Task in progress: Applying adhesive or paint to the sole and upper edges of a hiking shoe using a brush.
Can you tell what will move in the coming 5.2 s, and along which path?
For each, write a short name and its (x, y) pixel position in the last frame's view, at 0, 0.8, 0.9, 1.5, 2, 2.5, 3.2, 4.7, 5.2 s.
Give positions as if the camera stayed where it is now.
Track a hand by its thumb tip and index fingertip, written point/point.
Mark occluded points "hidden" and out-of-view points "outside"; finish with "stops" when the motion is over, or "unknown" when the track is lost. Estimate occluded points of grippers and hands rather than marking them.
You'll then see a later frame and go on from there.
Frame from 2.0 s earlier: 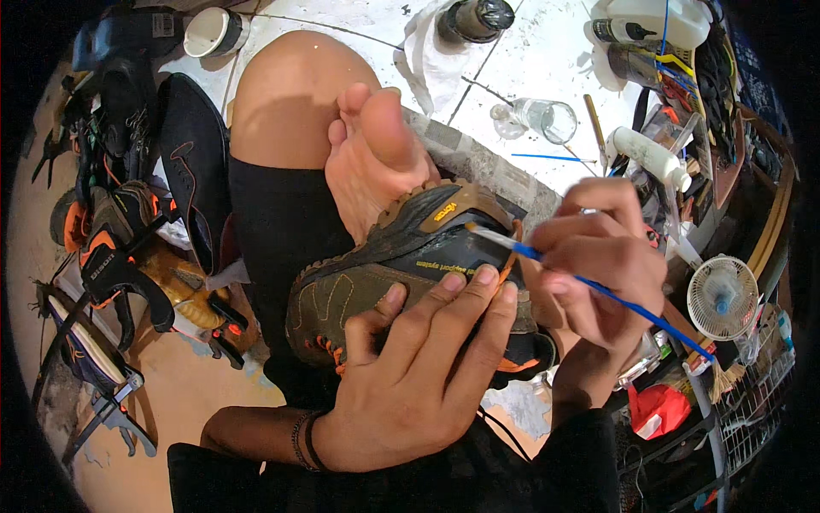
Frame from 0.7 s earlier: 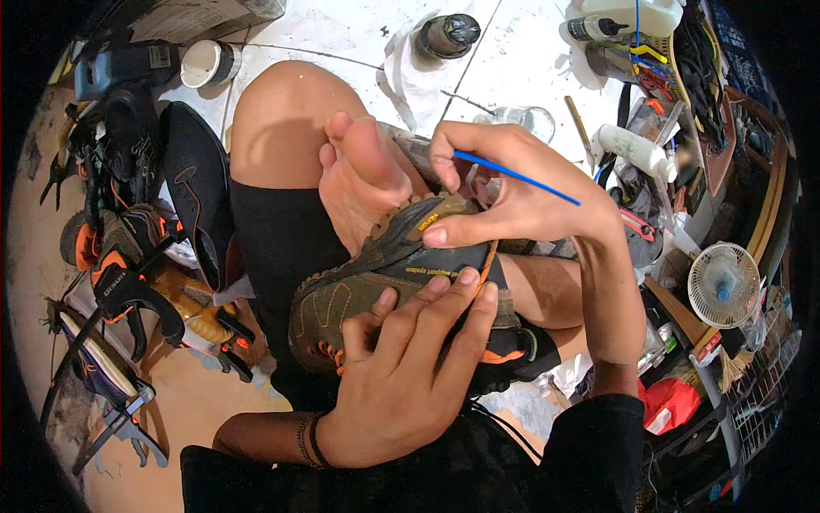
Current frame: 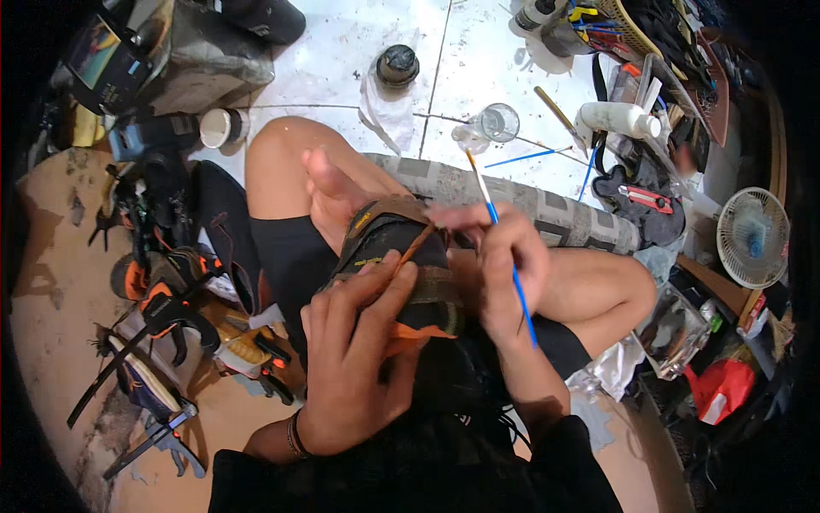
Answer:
olive and orange hiking shoe: (404, 269) (327, 303) (323, 313) (403, 370) (453, 330) (450, 332) (466, 335) (463, 339) (458, 335)
blue-handled paintbrush: (502, 244) (485, 323) (431, 311) (571, 384) (493, 343) (489, 344) (515, 359) (509, 363) (516, 358)
small clear glass: (491, 127) (491, 127) (491, 127) (491, 127) (491, 127) (491, 127) (491, 127) (502, 45) outside
left hand: (397, 343)/(409, 270) (288, 295)/(245, 233) (253, 307)/(242, 230) (298, 365)/(318, 333) (415, 365)/(424, 311) (351, 266)/(353, 240) (429, 173)/(415, 163) (506, 60)/(473, 28) (516, 14)/outside
right hand: (495, 246)/(482, 256) (426, 364)/(446, 326) (374, 357)/(398, 301) (520, 414)/(530, 372) (457, 384)/(459, 326) (457, 381)/(458, 329) (463, 385)/(477, 348) (464, 392)/(479, 367) (473, 389)/(487, 361)

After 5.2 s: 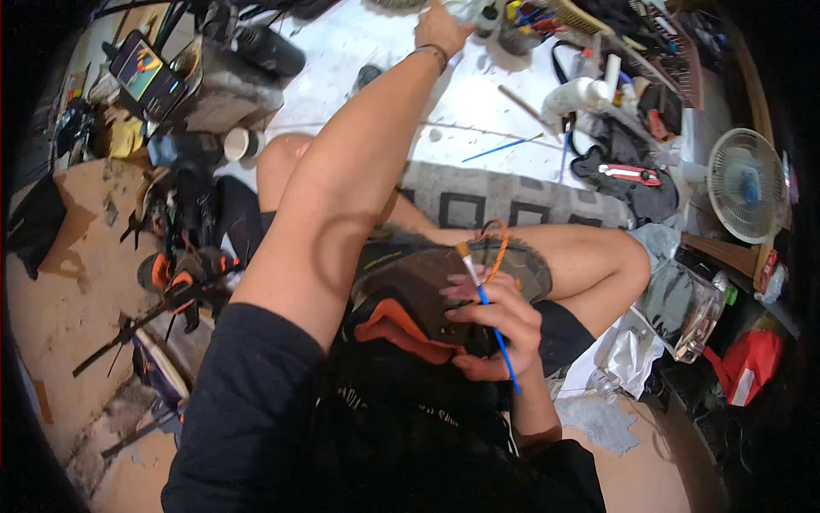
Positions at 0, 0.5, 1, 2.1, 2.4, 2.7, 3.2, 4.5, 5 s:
olive and orange hiking shoe: (429, 292) (435, 286) (425, 289) (432, 276) (435, 281) (433, 283) (438, 285) (448, 274) (455, 274)
blue-handled paintbrush: (489, 315) (492, 309) (477, 293) (493, 271) (487, 273) (485, 277) (556, 260) outside outside
left hand: (476, 30)/(439, 13) (455, 36)/(431, 27) (394, 320)/(401, 264) (407, 288)/(408, 270) (407, 287)/(407, 279) (404, 287)/(407, 281) (402, 293)/(404, 290) (409, 297)/(406, 283) (412, 292)/(409, 283)
right hand: (451, 352)/(457, 315) (453, 355)/(454, 300) (470, 369)/(450, 287) (515, 340)/(477, 272) (505, 345)/(472, 282) (506, 340)/(471, 282) (559, 277)/(543, 229) outside outside

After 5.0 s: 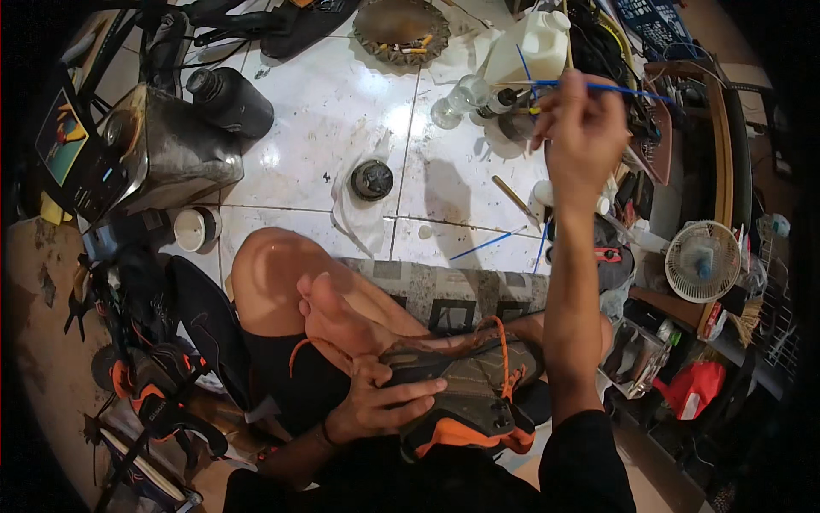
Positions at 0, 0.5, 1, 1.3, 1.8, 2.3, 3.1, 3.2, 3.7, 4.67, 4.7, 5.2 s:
olive and orange hiking shoe: (464, 391) (456, 398) (452, 400) (446, 403) (448, 402) (447, 403) (444, 407) stops
blue-handled paintbrush: (587, 87) (649, 303) (509, 415) (484, 444) (475, 444) (468, 444) (462, 448) (462, 447) (482, 448) stops
left hand: (422, 407)/(424, 406) (411, 418)/(422, 397) (426, 415)/(420, 429) (424, 429)/(417, 442) (421, 432)/(406, 448) (423, 437)/(406, 450) (421, 438)/(415, 449) (422, 437)/(414, 449) (427, 434)/(420, 445) (427, 436)/(420, 448) stops
right hand: (561, 75)/(557, 86) (697, 289)/(663, 276) (501, 414)/(508, 409) (451, 433)/(478, 428) (442, 440)/(463, 428) (437, 434)/(452, 426) (433, 428)/(447, 429) (431, 426)/(446, 428) (456, 425)/(470, 430) (440, 423)/(454, 423) (440, 424)/(454, 424) (449, 428)/(461, 432)

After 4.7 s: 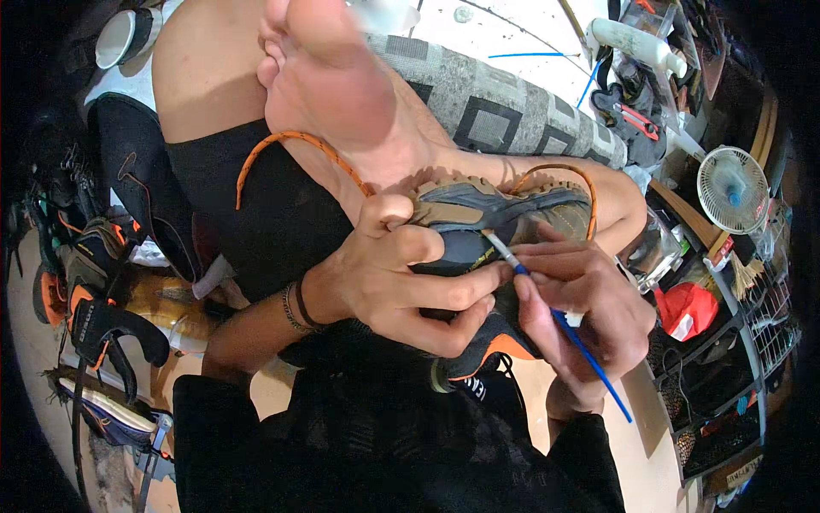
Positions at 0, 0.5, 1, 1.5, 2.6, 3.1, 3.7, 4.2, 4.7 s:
olive and orange hiking shoe: (493, 256) (492, 262) (488, 270) (483, 268) (491, 270) (494, 269) (482, 274) (484, 267) (501, 258)
blue-handled paintbrush: (559, 319) (561, 323) (564, 305) (554, 309) (580, 297) (632, 298) (511, 165) (560, 181) (671, 240)
left hand: (458, 298)/(452, 318) (457, 303)/(465, 322) (451, 304)/(465, 319) (454, 299)/(471, 315) (452, 300)/(467, 316) (461, 301)/(474, 325) (454, 284)/(473, 329) (452, 285)/(479, 317) (442, 300)/(485, 295)
right hand: (507, 281)/(531, 283) (517, 289)/(538, 296) (506, 292)/(528, 289) (488, 289)/(518, 288) (531, 276)/(552, 275) (617, 290)/(598, 274) (438, 248)/(475, 181) (481, 234)/(507, 187) (681, 259)/(632, 266)

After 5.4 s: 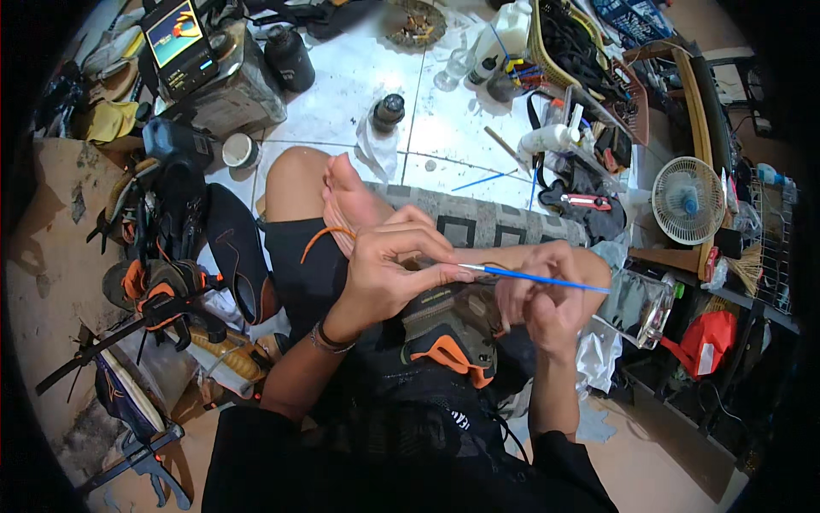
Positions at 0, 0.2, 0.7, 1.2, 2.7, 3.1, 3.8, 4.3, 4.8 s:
olive and orange hiking shoe: (451, 327) (451, 327) (451, 327) (451, 327) (451, 327) (451, 327) (464, 308) stops
blue-handled paintbrush: (525, 277) (520, 243) (524, 144) (494, 55) (578, 154) (563, 244) (563, 245) (524, 284) (509, 302)
left hand: (458, 275)/(454, 262) (453, 239)/(446, 228) (447, 160)/(440, 158) (399, 124)/(403, 157) (365, 294)/(369, 305) (364, 319)/(365, 327) (428, 310)/(449, 291) (430, 308)/(449, 297) (433, 315)/(453, 304)
right hand: (547, 289)/(524, 290) (534, 240)/(516, 234) (546, 134)/(523, 141) (484, 53)/(491, 57) (598, 155)/(593, 154) (584, 247)/(582, 248) (582, 248)/(559, 233) (509, 278)/(520, 275) (493, 290)/(511, 298)

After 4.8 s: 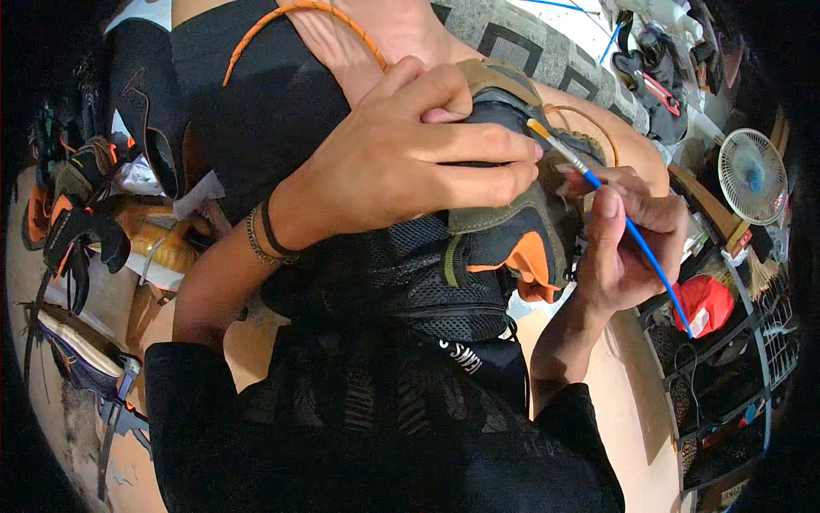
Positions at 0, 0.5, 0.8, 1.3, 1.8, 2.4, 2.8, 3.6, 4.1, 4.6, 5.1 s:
blue-handled paintbrush: (619, 215) (614, 230) (611, 221) (627, 233) (616, 220) (612, 202) (614, 203) (610, 202) (607, 202) (610, 188) (615, 227)
left hand: (476, 185)/(514, 175) (476, 195)/(507, 189) (477, 195)/(505, 191) (480, 190)/(511, 188) (476, 188)/(510, 185) (468, 192)/(497, 196) (471, 191)/(500, 193) (466, 184)/(507, 187) (452, 189)/(494, 185) (460, 190)/(499, 190) (466, 183)/(503, 189)
right hand: (600, 185)/(619, 206) (582, 186)/(606, 215) (568, 174)/(593, 194) (592, 179)/(611, 206) (580, 160)/(595, 188) (540, 132)/(569, 149) (546, 138)/(577, 159) unknown

